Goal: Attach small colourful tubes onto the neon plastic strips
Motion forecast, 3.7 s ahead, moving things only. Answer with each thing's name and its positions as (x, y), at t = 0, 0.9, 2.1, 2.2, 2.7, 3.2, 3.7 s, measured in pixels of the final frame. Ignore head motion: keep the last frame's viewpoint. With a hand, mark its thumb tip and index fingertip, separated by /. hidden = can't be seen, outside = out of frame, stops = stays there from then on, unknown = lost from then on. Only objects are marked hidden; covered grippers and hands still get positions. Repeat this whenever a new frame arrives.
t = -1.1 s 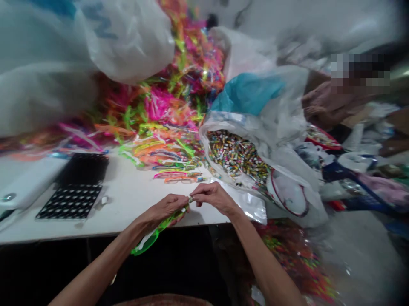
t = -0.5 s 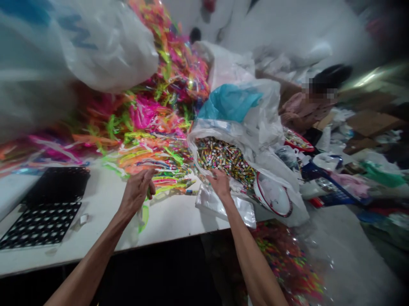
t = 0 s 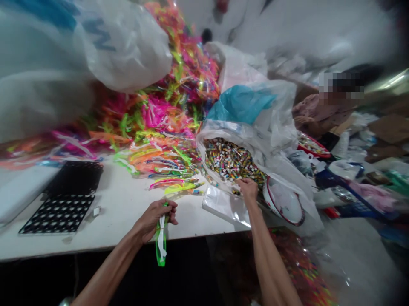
green and white plastic strip: (162, 240) (148, 247) hidden hidden hidden hidden hidden
green and white plastic strip: hidden hidden hidden hidden (114, 197) (160, 229) (151, 233)
small colourful tube: hidden hidden hidden hidden (215, 170) (210, 180) (178, 210)
left hand: (174, 207)/(176, 207) (179, 221)/(181, 224) (127, 171)/(136, 167) (130, 175)/(136, 171) (140, 182)/(133, 181) (179, 200)/(178, 205) (179, 217)/(176, 222)

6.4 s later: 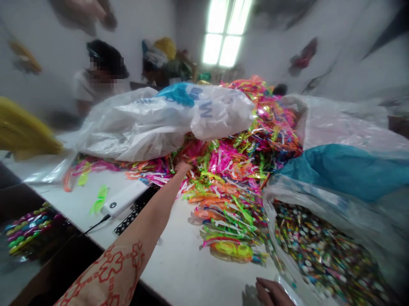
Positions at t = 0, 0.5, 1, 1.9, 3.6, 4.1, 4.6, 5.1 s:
bunch of neon plastic strips: hidden (181, 164) (170, 176) (196, 276) (204, 291) outside outside outside
small colourful tube: hidden hidden hidden hidden (312, 271) outside outside outside

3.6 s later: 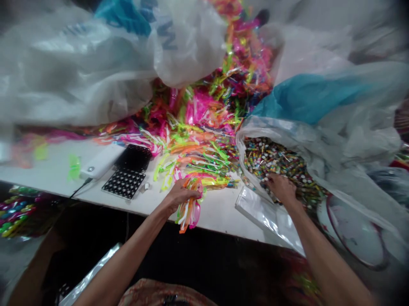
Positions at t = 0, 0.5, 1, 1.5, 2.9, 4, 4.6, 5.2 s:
bunch of neon plastic strips: (190, 202) (191, 215) (189, 216) (188, 216) (190, 199) (195, 210) (193, 204) (190, 208)
small colourful tube: (267, 178) (217, 204) (213, 208) (209, 216) hidden hidden hidden hidden
left hand: (201, 195)/(197, 192) (207, 209)/(204, 203) (203, 212)/(203, 205) (199, 215)/(203, 209) (203, 193)/(200, 187) (212, 206)/(211, 195) (206, 197)/(207, 194) (203, 208)/(205, 199)
right hand: (269, 180)/(268, 180) (220, 206)/(216, 205) (217, 210)/(213, 206) (212, 217)/(209, 214) unknown

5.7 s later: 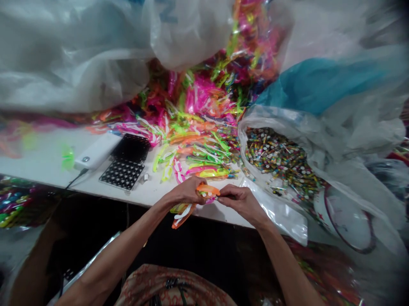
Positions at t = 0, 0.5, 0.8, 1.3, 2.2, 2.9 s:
bunch of neon plastic strips: (192, 203) (193, 205) (193, 209) (194, 207) (186, 196) (194, 195)
small colourful tube: (217, 197) (214, 206) hidden hidden hidden hidden
small colourful tube: hidden hidden hidden hidden (270, 165) (226, 176)
left hand: (204, 201)/(206, 195) (202, 204)/(206, 197) (201, 210)/(207, 203) (197, 208)/(205, 202) (209, 188)/(207, 187) (207, 185)/(205, 181)
right hand: (219, 199)/(217, 198) (215, 207)/(214, 211) (214, 213)/(211, 221) (210, 209)/(207, 214) (270, 172)/(267, 168) (229, 176)/(228, 176)

